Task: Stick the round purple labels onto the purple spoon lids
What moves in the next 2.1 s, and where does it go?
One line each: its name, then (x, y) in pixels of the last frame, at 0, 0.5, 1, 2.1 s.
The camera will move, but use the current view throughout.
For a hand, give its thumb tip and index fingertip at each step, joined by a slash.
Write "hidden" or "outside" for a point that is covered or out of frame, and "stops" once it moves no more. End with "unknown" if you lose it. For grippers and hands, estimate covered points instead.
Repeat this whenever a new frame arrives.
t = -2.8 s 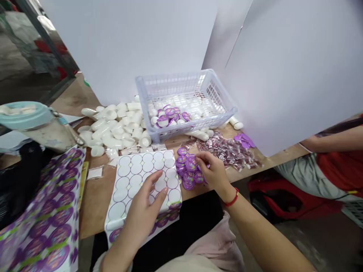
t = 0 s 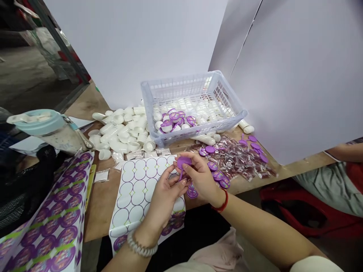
bunch of plain purple spoon lids: (183, 163) (213, 148) (222, 146) (222, 164)
left hand: (190, 178)/(178, 165) (183, 166)/(182, 161) (181, 155)/(181, 150) (215, 171)/(211, 160)
right hand: (181, 165)/(181, 156) (211, 150)/(212, 143) (220, 144)/(220, 147) (220, 155)/(206, 149)

